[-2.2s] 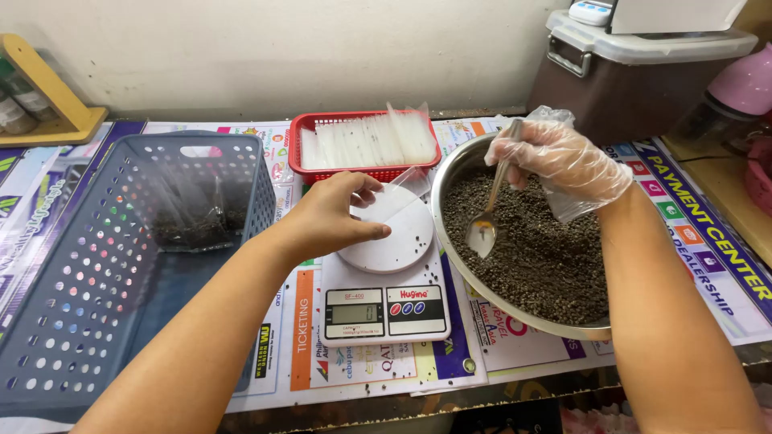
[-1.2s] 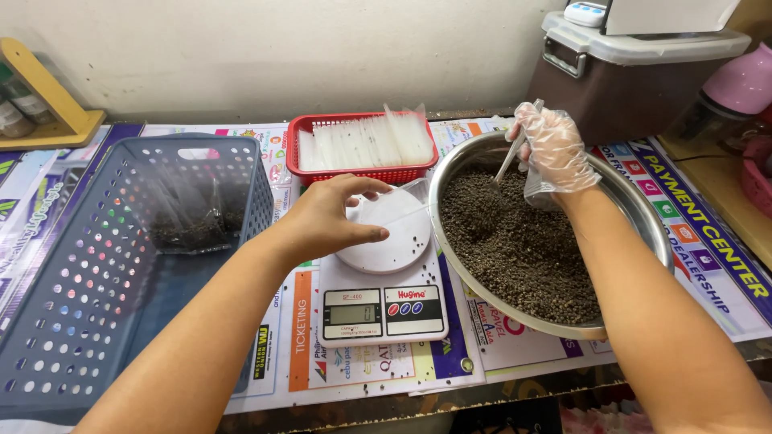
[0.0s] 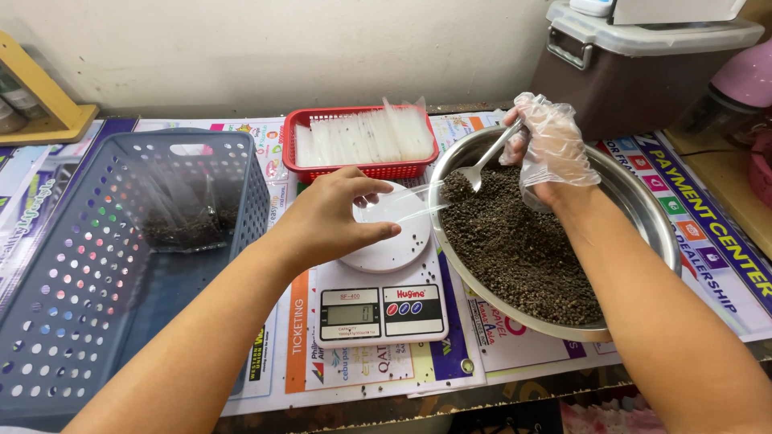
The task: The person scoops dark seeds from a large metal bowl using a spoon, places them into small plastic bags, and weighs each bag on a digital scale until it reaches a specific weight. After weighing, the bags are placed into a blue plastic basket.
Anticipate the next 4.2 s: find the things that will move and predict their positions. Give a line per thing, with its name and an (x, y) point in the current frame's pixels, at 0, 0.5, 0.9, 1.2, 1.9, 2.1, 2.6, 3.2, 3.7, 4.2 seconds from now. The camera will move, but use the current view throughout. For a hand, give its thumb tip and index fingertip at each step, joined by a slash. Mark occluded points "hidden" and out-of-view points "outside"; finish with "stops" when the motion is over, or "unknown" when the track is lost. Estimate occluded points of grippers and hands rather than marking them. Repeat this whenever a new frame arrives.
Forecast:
metal spoon: (492, 153) (476, 150) (458, 136) (509, 98) (501, 151) (511, 150) (497, 139) (502, 97) (507, 155) (500, 164)
small clear plastic bag: (399, 206) (398, 200) (388, 191) (392, 189) (391, 197) (393, 200) (390, 199) (388, 188) (379, 225) (380, 227)
left hand: (397, 229)/(390, 190) (395, 225)/(380, 190) (393, 218)/(386, 187) (387, 226)/(391, 192) (386, 228)/(385, 187) (385, 226)/(383, 185) (389, 227)/(381, 189) (381, 221)/(372, 191) (362, 242)/(362, 214) (368, 218)/(362, 191)
right hand: (517, 99)/(502, 115) (514, 102)/(513, 113) (515, 95)/(496, 106) (593, 63)/(554, 78) (514, 99)/(499, 121) (542, 99)/(527, 119) (536, 95)/(544, 97) (581, 67)/(546, 77) (513, 106)/(508, 129) (492, 133)/(500, 131)

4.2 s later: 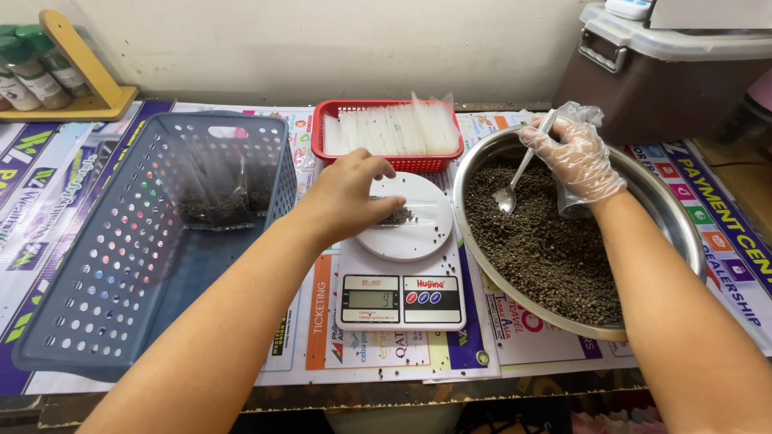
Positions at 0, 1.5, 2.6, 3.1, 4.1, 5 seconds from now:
metal spoon: (526, 160) (558, 129) (492, 132) (515, 130) (475, 156) (462, 158)
small clear plastic bag: (404, 215) (402, 212) (411, 215) (412, 207) (409, 198) (410, 197)
left hand: (393, 205)/(388, 179) (387, 229)/(402, 189) (395, 231)/(397, 186) (393, 220)/(404, 191) (391, 217)/(403, 182) (388, 225)/(405, 183)
right hand: (520, 129)/(527, 128) (594, 76)/(578, 96) (522, 100)/(509, 113) (562, 89)/(543, 102) (505, 140)/(491, 137) (488, 120)/(477, 134)

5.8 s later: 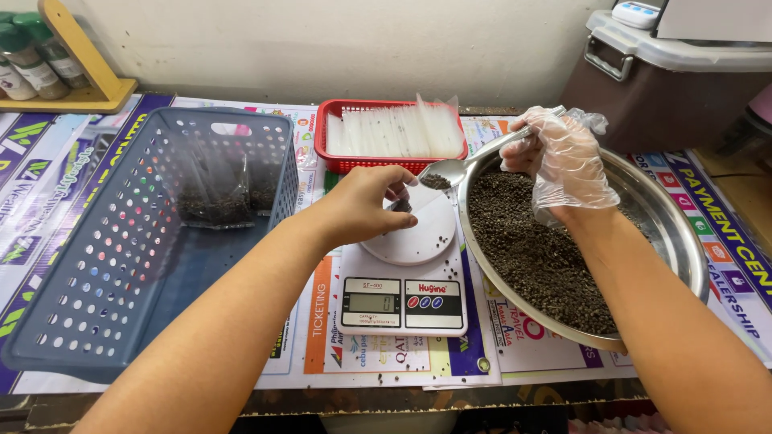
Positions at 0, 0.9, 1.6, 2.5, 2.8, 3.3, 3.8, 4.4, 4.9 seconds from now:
metal spoon: (486, 152) (552, 155) (525, 164) stops
small clear plastic bag: (408, 200) (401, 212) (398, 217) (396, 196) (397, 201) (397, 199) (398, 197) (388, 194) (394, 199)
left hand: (409, 222)/(410, 185) (414, 217)/(410, 183) (389, 179)/(392, 169) (402, 215)/(402, 192) (405, 212)/(402, 205) (415, 191)/(414, 188) (412, 195)/(412, 197) (393, 196)/(397, 187) (397, 199)/(400, 186)
right hand: (537, 120)/(515, 122) (577, 95)/(562, 128) (508, 150)/(510, 155) (504, 152)/(507, 152) stops

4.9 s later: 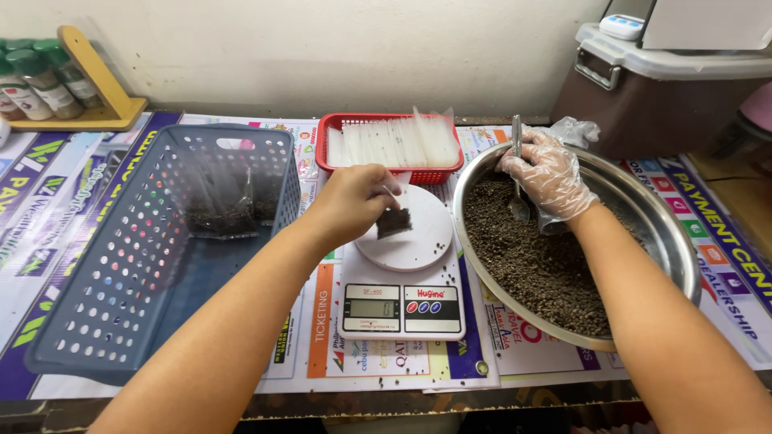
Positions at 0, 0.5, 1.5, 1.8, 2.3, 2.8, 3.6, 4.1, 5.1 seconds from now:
small clear plastic bag: (392, 209) (321, 94) (242, 205) (252, 210) hidden hidden hidden hidden hidden
small clear plastic bag: hidden hidden hidden hidden hidden hidden (343, 139) (349, 138) (367, 105)
left hand: (395, 208)/(398, 196) (312, 73)/(318, 57) (252, 188)/(251, 184) (247, 184)/(236, 170) (243, 254)/(259, 232) (292, 135)/(295, 133) (386, 176)/(368, 153) (361, 162)/(373, 164) (357, 112)/(357, 97)

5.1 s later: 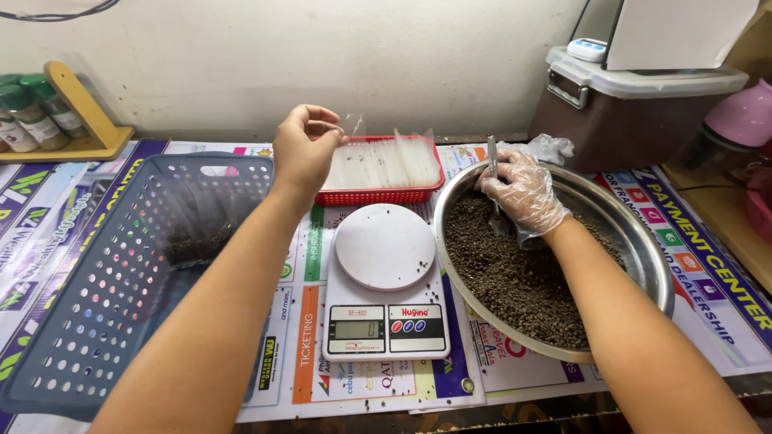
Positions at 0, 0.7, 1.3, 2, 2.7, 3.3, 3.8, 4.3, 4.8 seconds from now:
metal spoon: (495, 189) (498, 187) (505, 156) (435, 204) (453, 182) (458, 175) (434, 192) (453, 181) (455, 177)
small clear plastic bag: (346, 129) (373, 203) (378, 206) (385, 224) (395, 213) (390, 214) stops
left hand: (337, 136)/(336, 122) (376, 203)/(380, 189) (372, 199)/(379, 186) (401, 215)/(406, 203) (401, 239)/(392, 196) (382, 233)/(387, 192) (391, 233)/(390, 200) (408, 218)/(394, 202) (409, 258)/(390, 187)
right hand: (478, 182)/(478, 180) (477, 169)/(476, 187) (527, 133)/(505, 153) (428, 207)/(420, 203) (475, 168)/(456, 169) (482, 156)/(464, 156) (455, 174)/(437, 182) (476, 157)/(460, 167) (480, 156)/(464, 163)

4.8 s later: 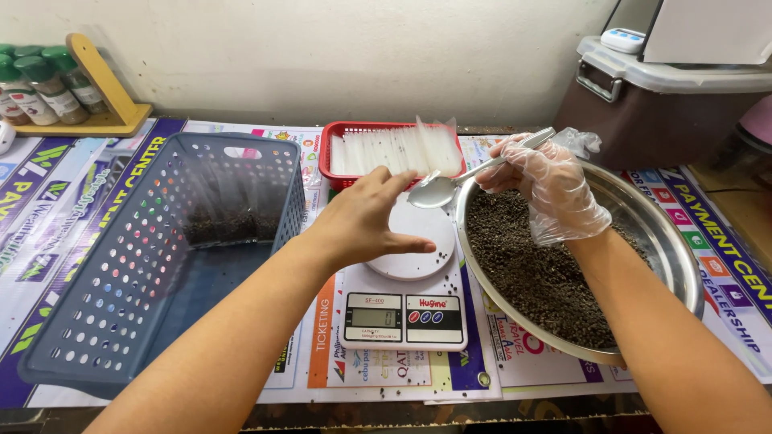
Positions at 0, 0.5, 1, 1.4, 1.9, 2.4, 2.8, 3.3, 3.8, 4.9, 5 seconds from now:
metal spoon: (480, 169) (492, 160) (545, 161) (510, 185) (516, 183) (531, 177) (533, 167) (518, 170) (501, 168) (521, 182) (522, 182)
small clear plastic bag: (413, 198) (410, 204) (418, 209) (421, 206) (440, 220) (423, 206) (437, 208) (442, 209) (439, 204) (407, 218) (407, 223)
left hand: (430, 248)/(413, 176) (406, 227)/(402, 184) (418, 233)/(417, 191) (430, 231)/(418, 195) (438, 245)/(430, 202) (430, 220)/(414, 183) (436, 233)/(417, 197) (443, 236)/(420, 197) (443, 228)/(421, 197) (397, 242)/(396, 205) (394, 246)/(396, 211)
right hand: (508, 147)/(490, 154) (516, 141)/(502, 145) (557, 121)/(543, 138) (518, 144)/(507, 164) (522, 145)/(515, 164) (550, 137)/(548, 143) (560, 126)/(562, 129) (546, 135)/(550, 138) (538, 129)/(519, 140) (522, 132)/(521, 154) (530, 134)/(523, 159)

